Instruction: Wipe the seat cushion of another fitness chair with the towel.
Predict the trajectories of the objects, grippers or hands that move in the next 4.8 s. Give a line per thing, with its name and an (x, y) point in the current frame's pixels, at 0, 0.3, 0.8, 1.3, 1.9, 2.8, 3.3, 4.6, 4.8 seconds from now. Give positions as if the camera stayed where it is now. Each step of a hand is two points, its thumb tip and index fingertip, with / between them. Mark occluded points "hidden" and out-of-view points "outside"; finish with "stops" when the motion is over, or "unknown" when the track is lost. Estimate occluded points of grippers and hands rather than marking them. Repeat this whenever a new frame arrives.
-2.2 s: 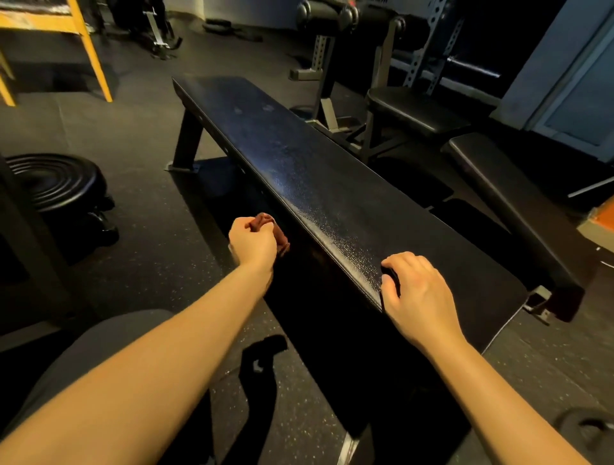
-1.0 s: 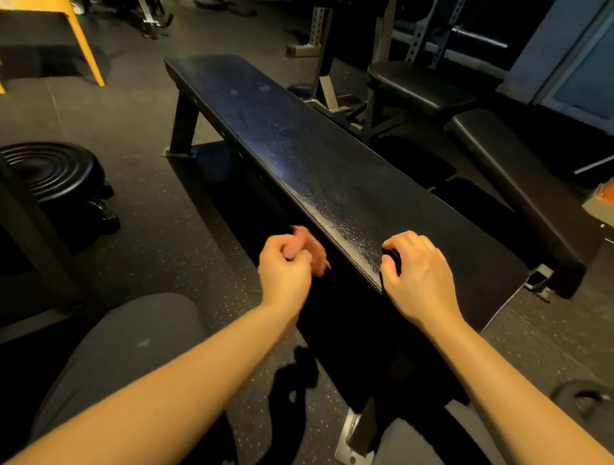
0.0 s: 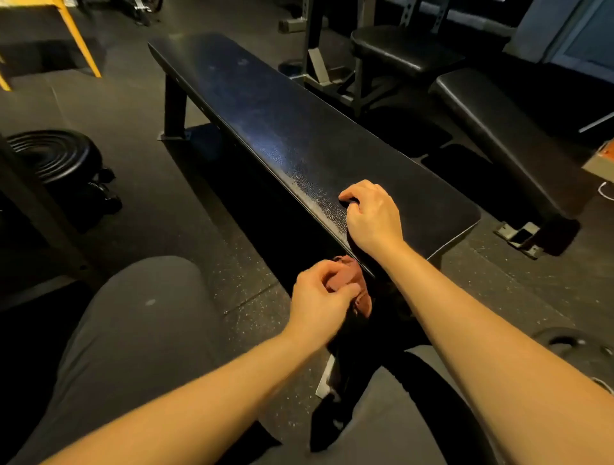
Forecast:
reddish-brown towel: (351, 282) (335, 256) (375, 290) (412, 321) (430, 277) (421, 286) (459, 250) (453, 258) (431, 277)
left hand: (352, 289)/(352, 279) (337, 272)/(343, 274) (371, 275)/(359, 275) (394, 237)/(388, 242) (409, 237)/(412, 226) (406, 237)/(412, 227) stops
right hand: (358, 204)/(340, 199) (364, 217)/(348, 206) (383, 301)/(382, 283) (439, 312)/(423, 301) (437, 261)/(434, 264) (432, 264)/(434, 273) (471, 234)/(467, 234) (464, 247)/(458, 247) (439, 259)/(435, 261)

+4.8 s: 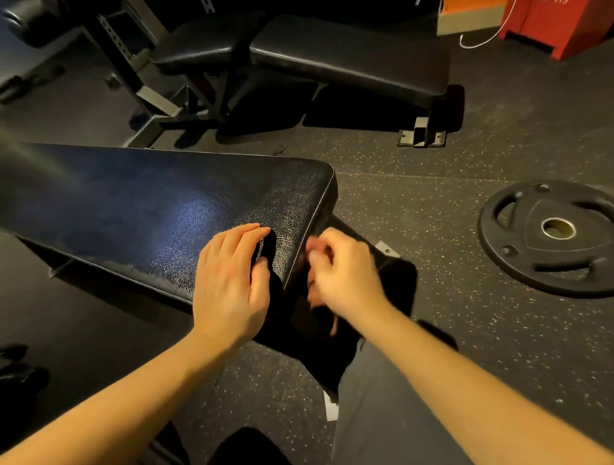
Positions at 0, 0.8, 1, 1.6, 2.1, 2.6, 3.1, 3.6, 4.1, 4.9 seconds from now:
reddish-brown towel: (317, 271) (339, 257) (363, 202) (333, 214) (329, 224) (334, 225) (314, 276) (314, 305) (308, 306) (325, 293)
right hand: (312, 247)/(309, 252) (337, 234)/(332, 236) (380, 195)/(379, 185) (338, 201)/(335, 202) (332, 223)/(326, 220) (342, 220)/(331, 221) (309, 265)/(308, 257) (305, 293)/(309, 280) (301, 291)/(306, 283) (324, 281)/(331, 272)

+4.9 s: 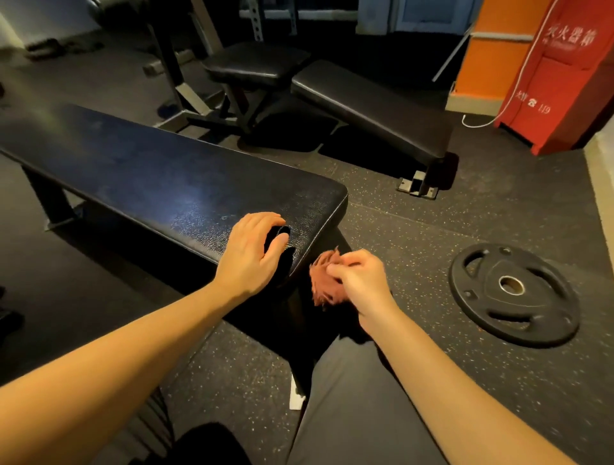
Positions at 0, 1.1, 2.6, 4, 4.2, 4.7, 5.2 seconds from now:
reddish-brown towel: (325, 279) (210, 251) (72, 208) (101, 218) (92, 215) (111, 230) (90, 211)
left hand: (282, 232)/(284, 225) (173, 258)/(168, 230) (66, 204)/(62, 201) (99, 207)/(91, 205) (90, 205)/(86, 204) (113, 220)/(108, 218) (84, 201)/(77, 199)
right hand: (327, 270)/(333, 264) (213, 247)/(210, 237) (73, 178)/(67, 175) (76, 174)/(73, 174) (76, 173)/(74, 173) (88, 176)/(82, 175) (97, 179)/(90, 175)

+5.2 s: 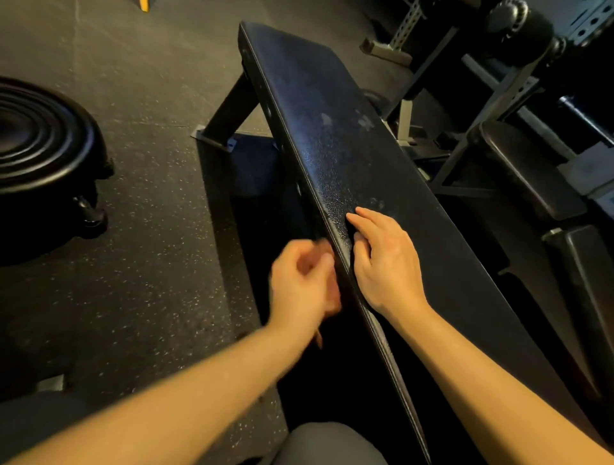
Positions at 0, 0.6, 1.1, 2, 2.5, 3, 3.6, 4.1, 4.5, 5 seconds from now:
reddish-brown towel: (323, 274) (305, 231) (337, 319) (330, 285) (314, 254) (298, 207) (326, 265) (337, 326) (272, 216) (329, 295)
left hand: (325, 252)/(324, 245) (306, 217)/(304, 213) (348, 293)/(347, 290) (334, 262)/(334, 257) (318, 238)/(320, 234) (304, 207)/(307, 198) (332, 269)/(334, 256) (346, 318)/(352, 308) (267, 197)/(255, 198) (331, 309)/(335, 288)

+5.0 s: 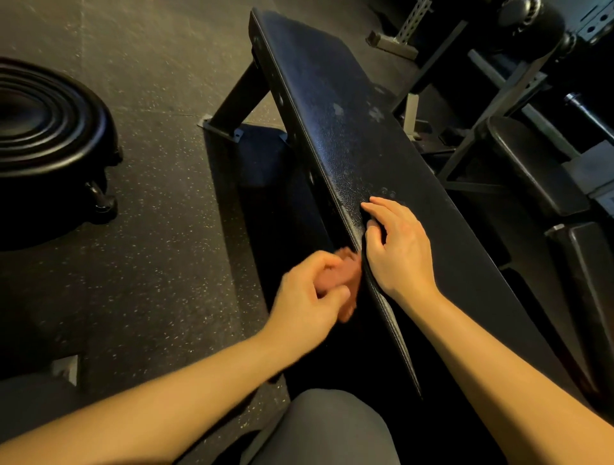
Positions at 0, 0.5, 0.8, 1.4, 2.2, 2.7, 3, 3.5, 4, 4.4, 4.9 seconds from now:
reddish-brown towel: (342, 280) (351, 298) (322, 252) (313, 219) (290, 143) (289, 139) (295, 150) (288, 129) (294, 162) (295, 153) (310, 187)
left hand: (344, 294)/(347, 273) (352, 315)/(358, 293) (310, 247)/(305, 222) (315, 208)/(313, 196) (288, 129)/(292, 124) (287, 126)/(291, 121) (292, 134)/(297, 129) (284, 114)/(288, 111) (295, 150)/(295, 146) (294, 143)/(297, 135) (310, 174)/(316, 166)
right hand: (373, 221)/(365, 204) (374, 222)/(365, 205) (373, 223)/(365, 205) (374, 214)/(364, 209) (331, 149)/(322, 139) (331, 147)/(325, 132) stops

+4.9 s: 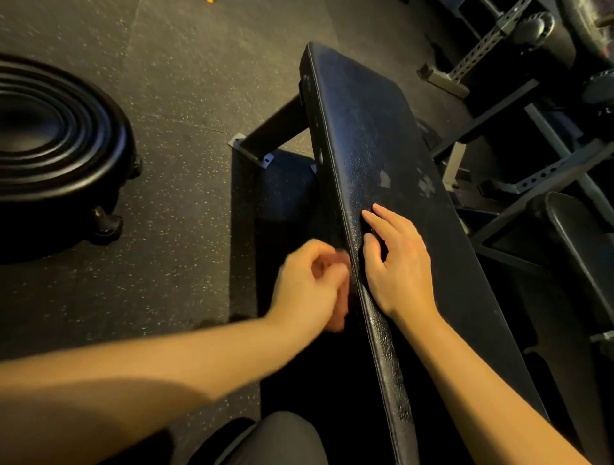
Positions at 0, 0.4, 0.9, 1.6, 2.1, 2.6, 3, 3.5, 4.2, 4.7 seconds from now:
reddish-brown towel: (337, 286) (341, 273) (330, 218) (329, 259) (311, 246) (326, 229) (327, 189) (337, 220) (348, 350) (343, 375)
left hand: (340, 266)/(349, 263) (343, 251)/(350, 248) (329, 204)/(335, 201) (323, 230)/(329, 229) (310, 224)/(313, 222) (318, 235)/(320, 218) (329, 196)/(323, 186) (340, 224)/(335, 214) (354, 348)/(353, 333) (343, 373)/(349, 353)
right hand: (371, 234)/(366, 210) (371, 234)/(366, 210) (371, 234)/(367, 210) (371, 234)/(366, 210) (373, 234)/(367, 211) (372, 235)/(366, 212) (373, 234)/(366, 211) (376, 234)/(367, 211) (385, 242)/(367, 212) (385, 241)/(366, 213)

